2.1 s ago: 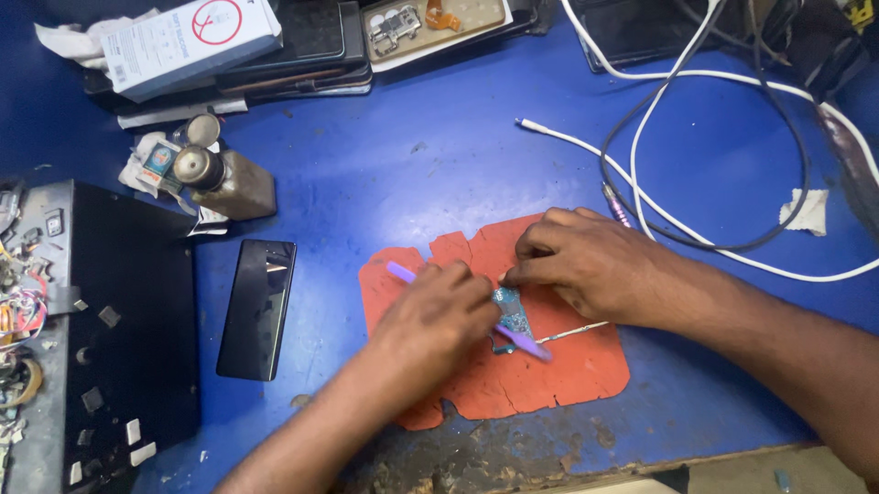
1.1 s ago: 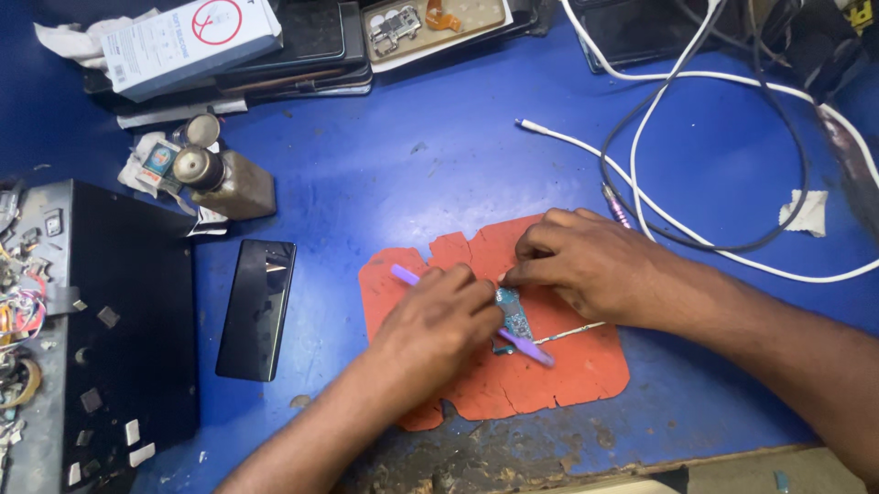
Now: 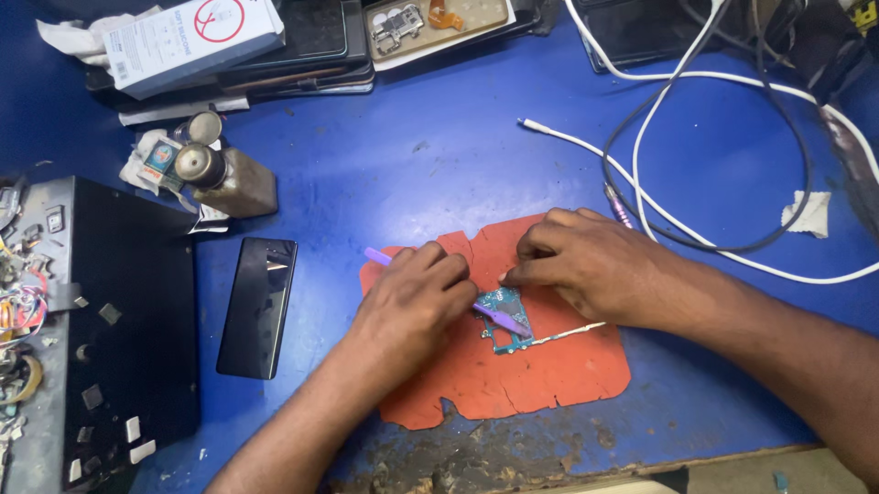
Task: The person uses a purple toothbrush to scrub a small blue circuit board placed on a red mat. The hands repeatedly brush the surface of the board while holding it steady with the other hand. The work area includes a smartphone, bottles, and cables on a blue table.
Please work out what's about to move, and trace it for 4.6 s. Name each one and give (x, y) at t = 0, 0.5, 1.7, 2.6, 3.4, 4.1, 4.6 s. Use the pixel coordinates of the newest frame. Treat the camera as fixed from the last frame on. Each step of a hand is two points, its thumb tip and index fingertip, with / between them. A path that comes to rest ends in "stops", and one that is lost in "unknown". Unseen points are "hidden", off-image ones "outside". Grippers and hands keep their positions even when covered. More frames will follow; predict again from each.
purple toothbrush: (488, 313) (507, 332) (496, 315) (496, 311) (501, 316) (515, 331) (493, 311)
left hand: (463, 314)/(469, 309) (473, 327)/(479, 319) (464, 312)/(474, 304) (464, 312)/(472, 304) (468, 320)/(472, 313) (477, 325)/(474, 319) (466, 317)/(470, 310)

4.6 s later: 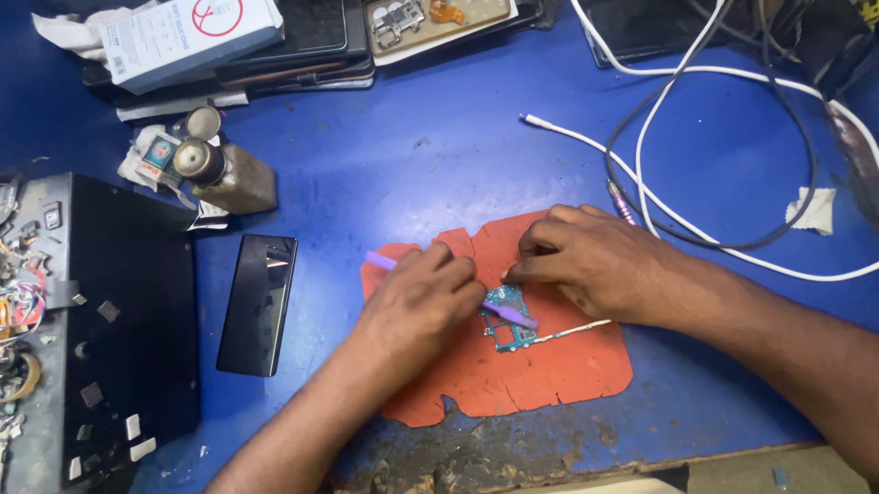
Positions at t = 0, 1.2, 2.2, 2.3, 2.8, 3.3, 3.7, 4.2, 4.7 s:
left hand: (468, 315)/(472, 308) (467, 315)/(471, 308) (461, 309)/(465, 304) (462, 312)/(468, 305) (463, 309)/(467, 302) (459, 305)/(473, 294) (469, 314)/(471, 307) (454, 303)/(466, 291) (457, 301)/(476, 290)

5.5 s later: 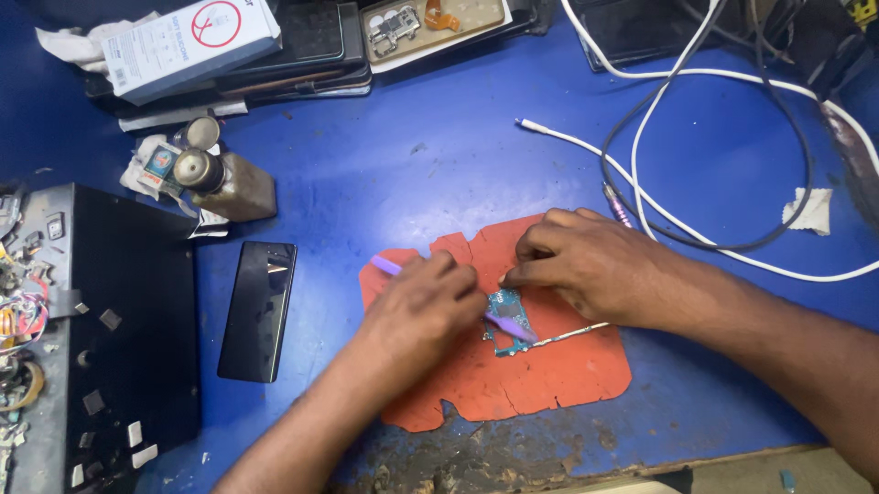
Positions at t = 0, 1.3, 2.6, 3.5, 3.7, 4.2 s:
purple toothbrush: (496, 320) (502, 328) (489, 301) (476, 286) (495, 296) (493, 305)
left hand: (461, 319)/(465, 312) (464, 323)/(466, 318) (454, 305)/(466, 297) (447, 298)/(456, 288) (457, 305)/(463, 297) (455, 308)/(463, 303)

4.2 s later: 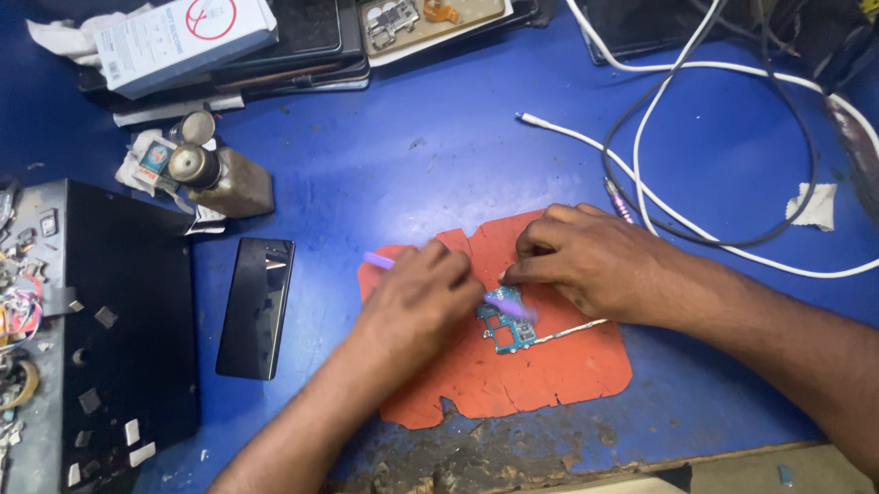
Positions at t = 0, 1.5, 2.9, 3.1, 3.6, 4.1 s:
purple toothbrush: (493, 302) (498, 317) (492, 313) (511, 329) (488, 296) (491, 304)
left hand: (454, 306)/(463, 300) (463, 322)/(479, 308) (461, 318)/(475, 305) (468, 320)/(472, 315) (458, 305)/(463, 296) (460, 310)/(470, 300)

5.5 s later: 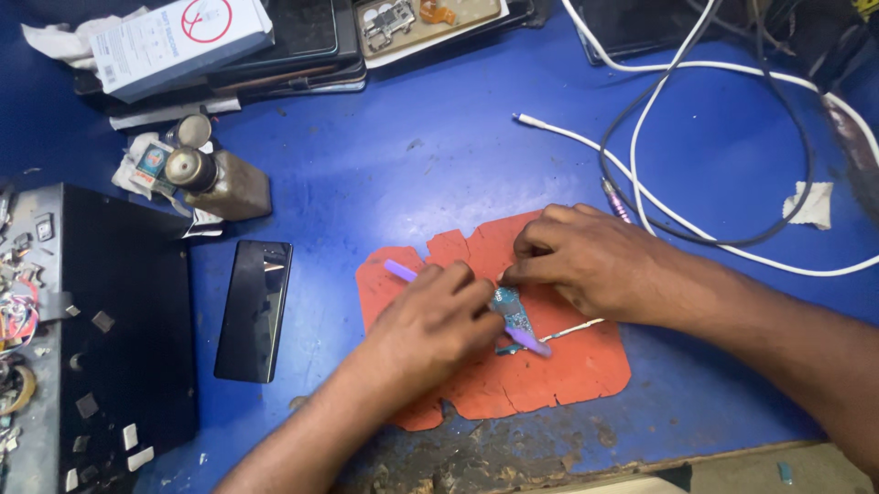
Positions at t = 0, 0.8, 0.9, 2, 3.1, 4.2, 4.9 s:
purple toothbrush: (514, 332) (482, 296) (495, 306) (478, 292) (485, 291) (501, 299) (496, 304)
left hand: (472, 331)/(471, 324) (452, 310)/(455, 303) (461, 320)/(464, 308) (447, 302)/(452, 294) (449, 303)/(460, 291) (454, 306)/(462, 298) (458, 312)/(464, 302)

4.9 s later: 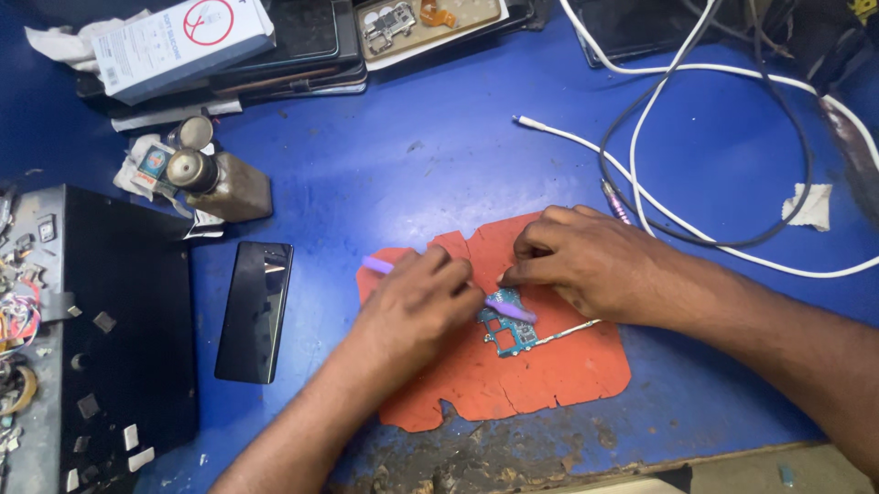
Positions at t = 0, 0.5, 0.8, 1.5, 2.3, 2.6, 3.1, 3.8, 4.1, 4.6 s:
purple toothbrush: (496, 306) (498, 313) (503, 317) (502, 321) (487, 309) (485, 309) (503, 327) (485, 310) (483, 305) (509, 329)
left hand: (458, 314)/(463, 304) (460, 319)/(467, 307) (465, 326)/(468, 315) (461, 320)/(464, 311) (454, 314)/(464, 306) (453, 314)/(459, 309) (468, 329)/(475, 318) (459, 321)/(464, 313) (455, 316)/(461, 309) (466, 328)/(472, 318)

